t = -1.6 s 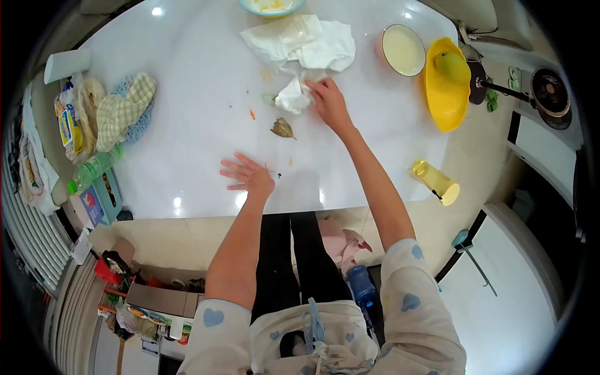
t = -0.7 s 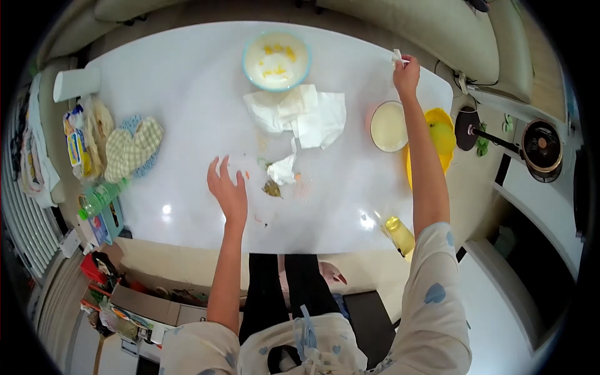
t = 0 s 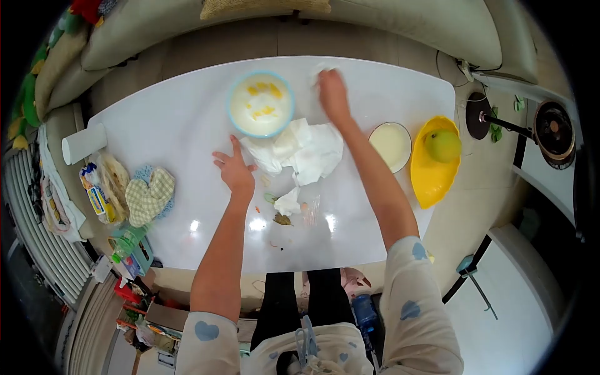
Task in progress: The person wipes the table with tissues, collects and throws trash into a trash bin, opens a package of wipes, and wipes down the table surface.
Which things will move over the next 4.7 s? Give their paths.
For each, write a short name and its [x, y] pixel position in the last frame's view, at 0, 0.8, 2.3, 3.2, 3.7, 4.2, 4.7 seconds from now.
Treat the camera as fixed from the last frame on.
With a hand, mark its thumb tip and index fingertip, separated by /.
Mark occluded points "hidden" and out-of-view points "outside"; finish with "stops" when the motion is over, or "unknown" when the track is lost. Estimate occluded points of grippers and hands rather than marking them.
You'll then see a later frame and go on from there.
small pink bowl: [390, 146] [390, 146] [390, 146] [382, 194] [393, 202] stops
folded white tissue: [321, 74] [370, 66] [355, 103] [359, 110] [357, 103] [423, 81] [408, 100]
right hand: [324, 85]/[321, 79] [370, 71]/[370, 68] [351, 111]/[355, 107] [369, 207]/[388, 167] [345, 120]/[357, 99] [414, 89]/[423, 77] [403, 114]/[408, 96]

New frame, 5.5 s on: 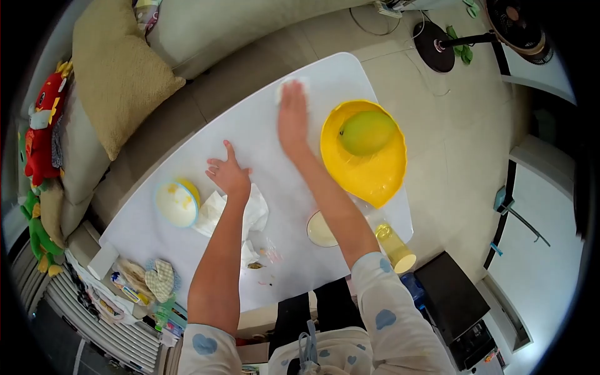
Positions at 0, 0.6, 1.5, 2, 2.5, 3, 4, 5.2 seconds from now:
white bowl with blue rim and yellow residue: [178, 202] [178, 202] [178, 202] [177, 202] [172, 246] [176, 272] [162, 252] [161, 252]
folded white tissue: [292, 89] [317, 67] [252, 128] [199, 152] [182, 179] [172, 208] [183, 156] [228, 240]
left hand: [247, 170]/[226, 142] [245, 172]/[225, 143] [246, 169]/[229, 141] [183, 223]/[176, 217] [177, 262]/[171, 253] [185, 285]/[182, 278] [172, 265]/[168, 258] [237, 271]/[231, 263]
right hand: [286, 106]/[288, 86] [306, 76]/[317, 63] [251, 146]/[245, 129] [206, 168]/[192, 162] [193, 192]/[178, 187] [183, 213]/[168, 217] [197, 171]/[171, 168] [239, 241]/[228, 240]

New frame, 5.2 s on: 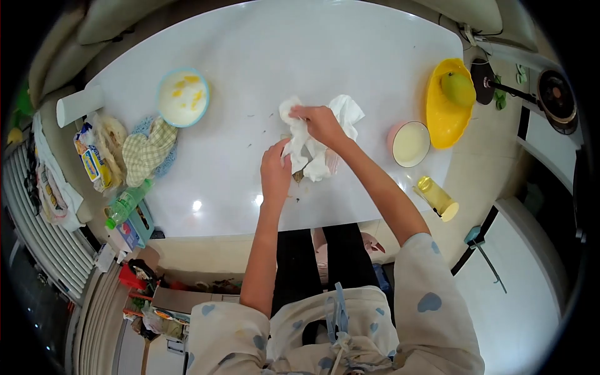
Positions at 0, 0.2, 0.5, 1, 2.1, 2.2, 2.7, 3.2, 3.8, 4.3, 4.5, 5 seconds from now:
folded white tissue: [292, 114] [288, 155] hidden hidden hidden hidden hidden hidden hidden hidden hidden hidden
bunch of used white tissues: [339, 116] [322, 125] [328, 125] [329, 110] [289, 149] [289, 146] [279, 145] [265, 154] [254, 168] [260, 192] [260, 195] [266, 197]
small stained tissue wad: hidden hidden hidden hidden hidden hidden hidden hidden [271, 72] [249, 98] [221, 116] [288, 116]
left hand: [288, 156]/[287, 141] [266, 169]/[265, 154] [262, 156]/[266, 140] [345, 135]/[339, 124] [280, 158]/[269, 146] [294, 159]/[279, 146] [282, 152]/[272, 138] [253, 157]/[261, 148] [241, 180]/[244, 169] [243, 208]/[250, 197] [243, 210]/[249, 199] [247, 211]/[252, 199]
right hand: [307, 121]/[293, 114] [346, 106]/[338, 92] [377, 117]/[374, 104] [369, 141]/[367, 129] [324, 158]/[327, 148] [315, 156]/[317, 146] [293, 158]/[290, 146] [279, 166]/[272, 159] [278, 81]/[273, 74] [257, 103]/[251, 96] [229, 128]/[223, 123] [286, 109]/[284, 104]

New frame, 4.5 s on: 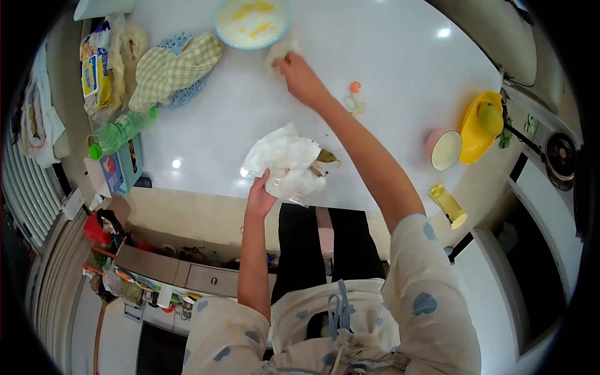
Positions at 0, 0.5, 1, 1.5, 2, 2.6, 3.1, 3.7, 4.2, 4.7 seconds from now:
bunch of used white tissues: [282, 158] [288, 162] [304, 159] [306, 160] [306, 162] [307, 165] [294, 170] [291, 171] [288, 174] [294, 172]
small stained tissue wad: [280, 56] [352, 84] [354, 73] [359, 30] [357, 43] [350, 52] [351, 67] [371, 107] [348, 120] [390, 142]
orange food scraps: [354, 88] [354, 88] [354, 88] [372, 103] [372, 103] [372, 103] [372, 103] [372, 103] [347, 129] [326, 146]
left hand: [266, 170]/[272, 159] [271, 172]/[275, 160] [293, 169]/[294, 157] [293, 171]/[293, 158] [293, 174]/[295, 162] [296, 178]/[295, 165] [278, 184]/[285, 173] [275, 183]/[277, 176] [276, 183]/[270, 178] [281, 176]/[271, 169]
right hand: [285, 73]/[279, 65] [355, 76]/[351, 70] [367, 78]/[361, 67] [365, 35]/[366, 30] [370, 58]/[365, 49] [360, 56]/[357, 55] [359, 71]/[358, 67] [377, 102]/[376, 101] [353, 127]/[355, 126] [390, 147]/[393, 147]

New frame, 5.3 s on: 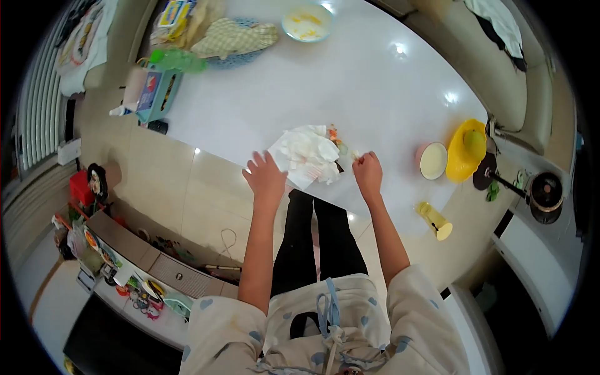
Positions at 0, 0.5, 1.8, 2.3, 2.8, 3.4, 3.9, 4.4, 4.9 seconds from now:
small stained tissue wad: [352, 155] [303, 195] [88, 241] [68, 229] [60, 216] [58, 213] [61, 219] [80, 234] [93, 244]
left hand: [288, 165]/[269, 156] outside [97, 259]/[98, 255] [79, 235]/[80, 231] [66, 217]/[69, 216] [61, 212]/[64, 213] [65, 213]/[69, 217] [81, 218]/[86, 219] [86, 233]/[91, 233]
right hand: [360, 160]/[361, 162] [308, 201]/[313, 201] [87, 240]/[87, 237] [66, 228]/[66, 226] [59, 215]/[59, 213] [56, 213]/[57, 212] [60, 217]/[60, 216] [79, 235]/[80, 235] [92, 246]/[94, 246]

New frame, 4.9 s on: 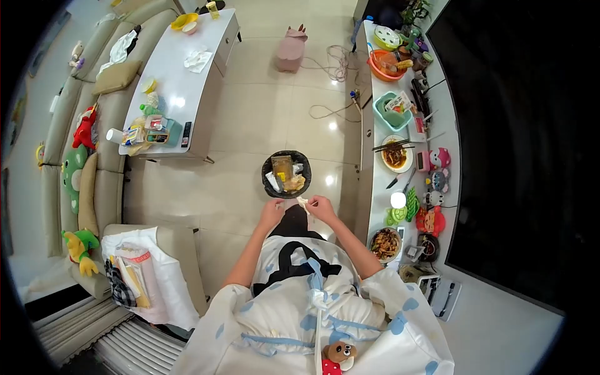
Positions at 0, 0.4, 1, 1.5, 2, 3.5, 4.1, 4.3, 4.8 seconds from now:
bunch of used white tissues: [197, 61] [197, 61] [197, 61] [197, 61] [197, 61] [196, 61] [199, 61] [210, 61] [235, 75]
small stained tissue wad: [302, 202] [301, 171] [279, 98] [259, 56] [262, 38] [200, 52] [201, 58] [210, 60] hidden
left hand: [281, 207]/[282, 201] [283, 174]/[283, 169] [264, 111]/[265, 110] [250, 77]/[253, 78] [249, 61]/[251, 62] [193, 67]/[189, 80] [202, 60]/[201, 69] [212, 60]/[211, 68] [237, 69]/[238, 82]
right hand: [306, 205]/[308, 205] [303, 172]/[306, 173] [281, 96]/[284, 98] [259, 54]/[262, 55] [262, 36]/[264, 38] [200, 50]/[202, 50] [201, 58]/[202, 58] [211, 59]/[211, 59] [237, 70]/[238, 70]

